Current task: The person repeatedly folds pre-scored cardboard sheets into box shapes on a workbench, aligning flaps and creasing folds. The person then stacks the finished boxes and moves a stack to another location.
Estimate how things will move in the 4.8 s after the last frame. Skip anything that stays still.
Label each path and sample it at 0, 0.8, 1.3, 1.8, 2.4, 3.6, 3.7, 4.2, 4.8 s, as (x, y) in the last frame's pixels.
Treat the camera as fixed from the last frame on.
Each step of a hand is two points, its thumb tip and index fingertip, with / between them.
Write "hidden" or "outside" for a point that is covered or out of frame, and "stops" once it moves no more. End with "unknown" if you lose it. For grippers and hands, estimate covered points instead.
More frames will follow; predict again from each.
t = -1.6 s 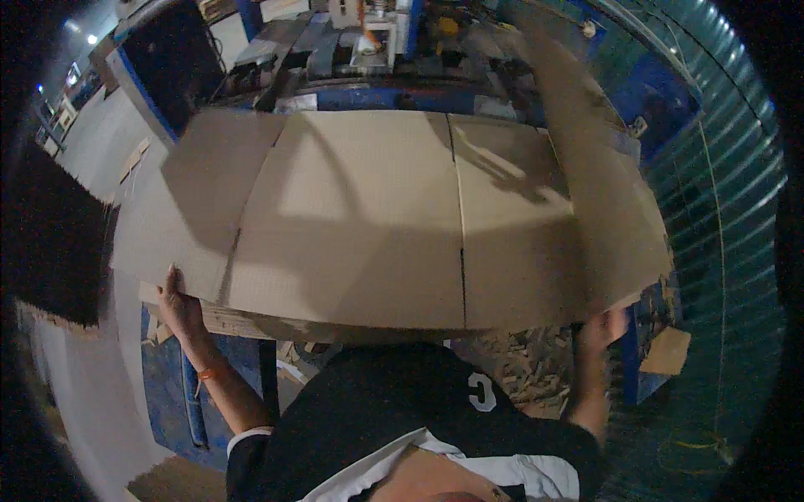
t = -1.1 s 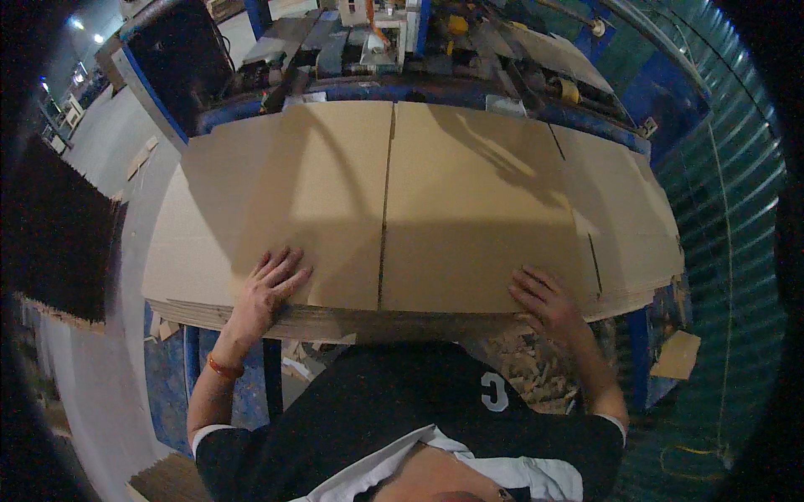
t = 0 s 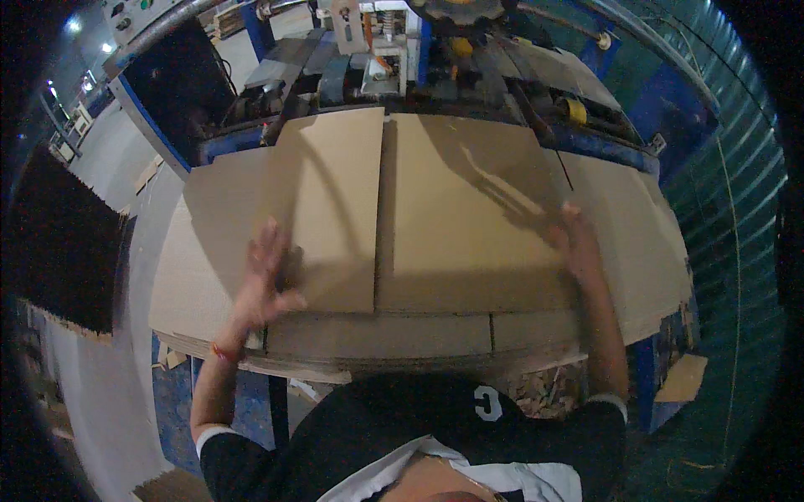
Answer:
slotted brown cardboard sheet: (415, 213) (436, 118) hidden hidden hidden hidden hidden hidden hidden
slotted brown cardboard sheet: (408, 329) (408, 329) (476, 237) (458, 245) (419, 261) hidden hidden hidden hidden
slotted brown cardboard sheet: hidden hidden hidden hidden (623, 264) (481, 245) (480, 248) (449, 260) (416, 256)
left hand: (304, 292)/(285, 233) (321, 154)/(307, 120) (213, 290)/(179, 290) (144, 287)/(149, 274) (319, 348)/(342, 327) (198, 298)/(171, 292) (189, 289)/(160, 297) (185, 323)/(176, 314) (298, 351)/(323, 330)
right hand: (549, 235)/(562, 206) (528, 181)/(533, 164) (628, 293)/(648, 298) (678, 271)/(682, 264) (512, 370)/(497, 345) (629, 288)/(649, 293) (641, 288)/(653, 294) (712, 259)/(725, 246) (534, 363)/(521, 351)

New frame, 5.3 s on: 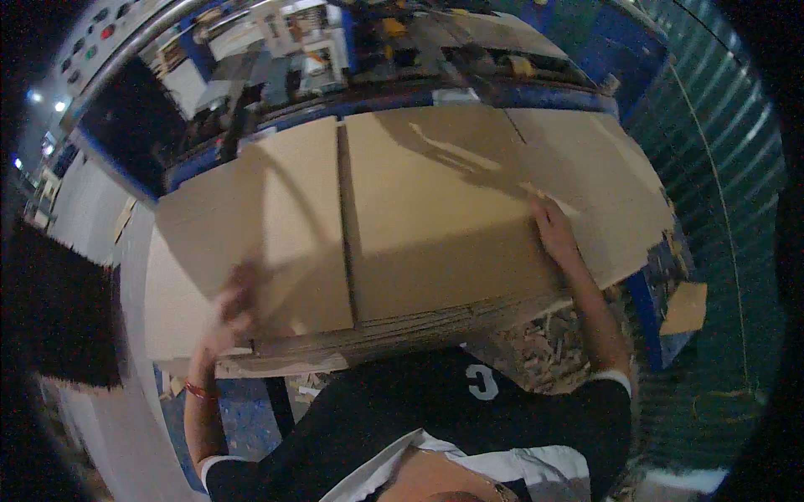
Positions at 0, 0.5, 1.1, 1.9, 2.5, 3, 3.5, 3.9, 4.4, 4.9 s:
slotted brown cardboard sheet: (392, 216) (372, 213) (364, 181) hidden hidden hidden hidden hidden hidden hidden
slotted brown cardboard sheet: (597, 195) (597, 195) (597, 195) (426, 203) (404, 202) (369, 234) (371, 208) (372, 135) hidden hidden
slotted brown cardboard sheet: hidden hidden hidden hidden hidden (590, 191) (590, 191) (590, 191) (590, 191) (393, 223)
left hand: (251, 311)/(248, 272) (239, 230)/(223, 214) (285, 289)/(258, 233) (176, 309)/(155, 318) (151, 339)/(154, 333) (208, 332)/(198, 320) (287, 312)/(299, 288) (279, 207)/(283, 178) (189, 260)/(157, 256) (155, 325)/(133, 330)
right hand: (536, 205)/(535, 198) (506, 158)/(510, 158) (490, 256)/(490, 204) (599, 236)/(623, 236) (658, 156)/(664, 149) (507, 320)/(490, 315) (483, 290)/(471, 252) (444, 195)/(440, 160) (595, 202)/(624, 195) (641, 218)/(648, 216)

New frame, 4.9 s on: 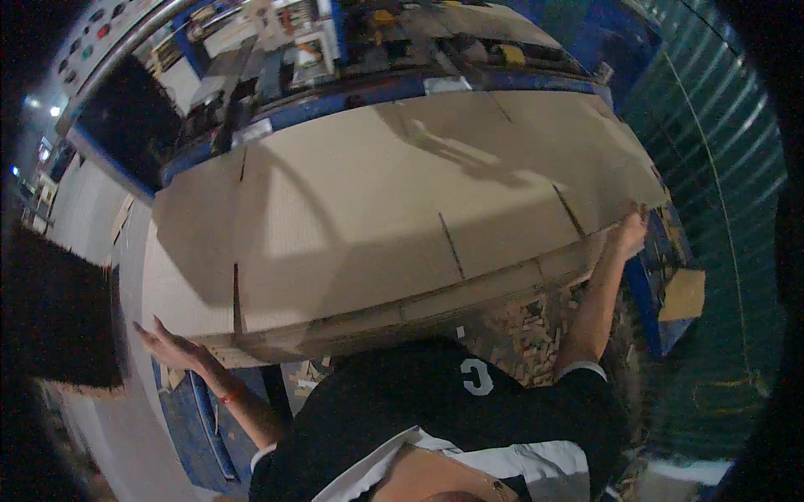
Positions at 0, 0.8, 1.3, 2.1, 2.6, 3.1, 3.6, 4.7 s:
slotted brown cardboard sheet: (383, 207) (375, 216) (382, 206) (366, 196) (355, 146) hidden hidden hidden
slotted brown cardboard sheet: hidden (592, 161) (592, 161) (592, 161) (592, 161) (592, 161) (390, 206) (374, 219)
left hand: (152, 315)/(131, 322) (300, 321)/(311, 295) (233, 251)/(209, 225) (286, 284)/(259, 233) (266, 245)/(252, 205) (218, 211)/(194, 189) (214, 308)/(198, 302) (294, 319)/(306, 290)
right hand: (635, 202)/(643, 201) (504, 295)/(491, 289) (533, 161)/(533, 158) (509, 223)/(514, 179) (477, 215)/(472, 170) (559, 149)/(573, 146) (658, 181)/(659, 174) (511, 306)/(492, 283)

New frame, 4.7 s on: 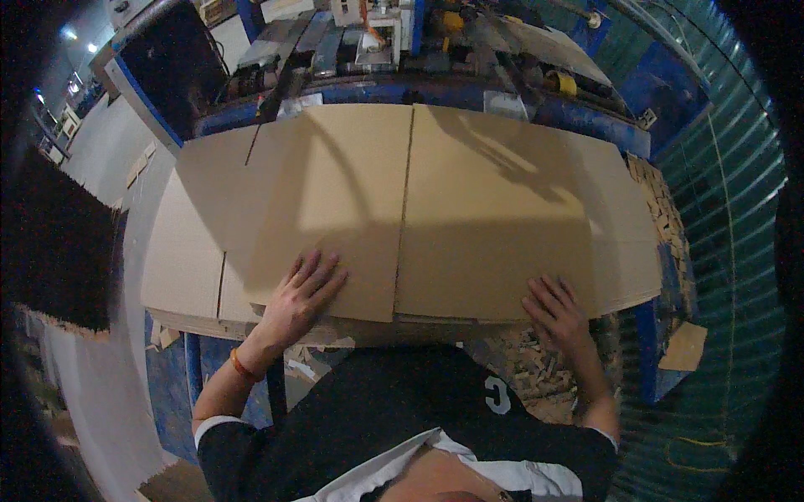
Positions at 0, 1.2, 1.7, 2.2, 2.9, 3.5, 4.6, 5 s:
slotted brown cardboard sheet: (207, 226) (207, 226) (417, 204) (368, 208) (390, 222) (420, 216) (413, 198) (421, 190)
stack of flat cardboard sheets: (408, 331) (431, 239) (416, 224) (378, 222) (412, 313) stops
left hand: (323, 299)/(342, 272) (194, 279)/(171, 279) (195, 301)/(183, 300) (185, 277)/(172, 293) (142, 285)/(160, 257) (305, 306)/(320, 276) (281, 177)/(264, 156) (333, 296)/(321, 233)
right hand: (533, 323)/(523, 298) (606, 322)/(612, 323) (604, 258)/(616, 256) (606, 262)/(617, 259) (601, 295)/(606, 274) (537, 319)/(529, 293) (548, 175)/(556, 169) (528, 299)/(534, 251)

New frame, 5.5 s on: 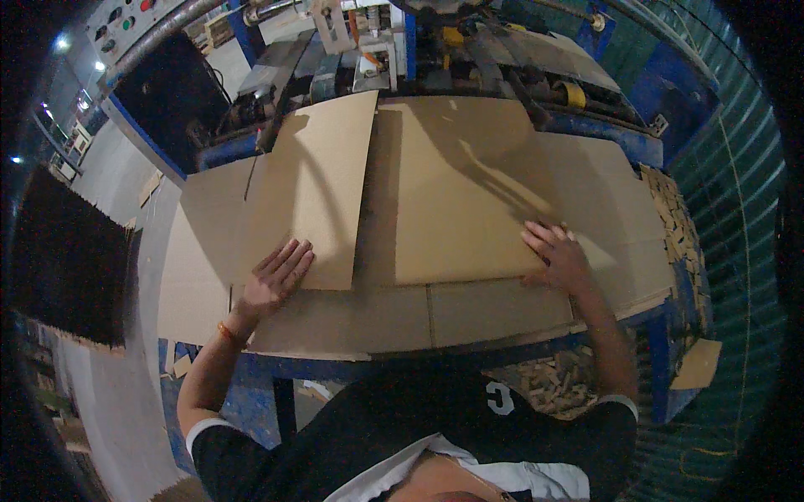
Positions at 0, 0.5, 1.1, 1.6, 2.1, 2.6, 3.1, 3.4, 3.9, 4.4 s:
slotted brown cardboard sheet: (408, 307) (408, 307) (425, 239) (408, 253) (402, 262) (407, 225) (403, 189) (397, 186) (400, 110) hidden
left hand: (295, 275)/(311, 251) (274, 202)/(274, 199) (179, 300)/(162, 316) (153, 314)/(157, 302) (292, 359)/(301, 336) (284, 317)/(301, 288) (274, 248)/(283, 218) (278, 248)/(288, 216) (320, 172)/(310, 157) (229, 277)/(199, 299)
right hand: (525, 284)/(527, 237) (529, 216)/(538, 186) (609, 284)/(624, 291) (657, 277)/(676, 265) (527, 353)/(515, 343) (524, 319)/(525, 286) (494, 284)/(498, 237) (506, 276)/(507, 230) (510, 170)/(508, 155) (531, 169)/(523, 170)

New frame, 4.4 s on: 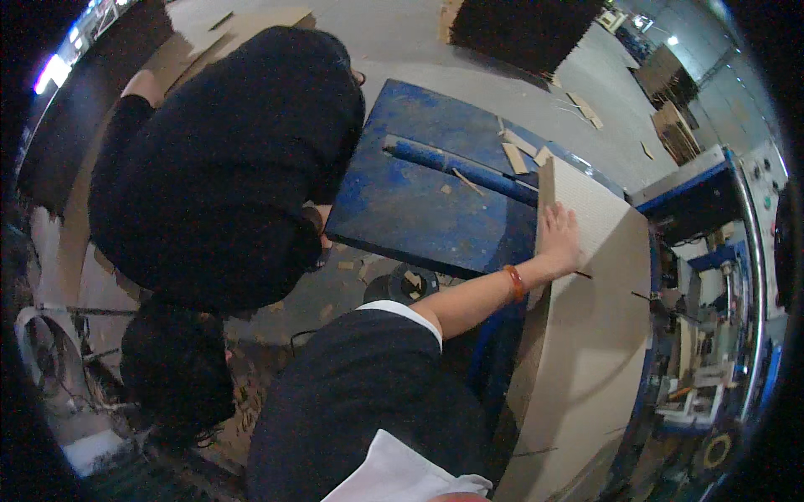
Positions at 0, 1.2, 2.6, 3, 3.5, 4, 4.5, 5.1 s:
slotted brown cardboard sheet: (578, 389) (568, 416) (554, 411) (565, 413) (602, 413) hidden hidden hidden
slotted brown cardboard sheet: hidden outside outside outside outside outside (566, 426) (592, 442)
left hand: (582, 253)/(567, 210) (562, 281)/(581, 280) (597, 284)/(610, 268) (523, 335)/(568, 344) (589, 308)/(605, 325) (615, 321)/(645, 309) (561, 188)/(555, 161) (585, 152)/(567, 122)
right hand: (563, 498)/(561, 491) outside outside (451, 498)/outside (501, 498)/outside outside outside outside

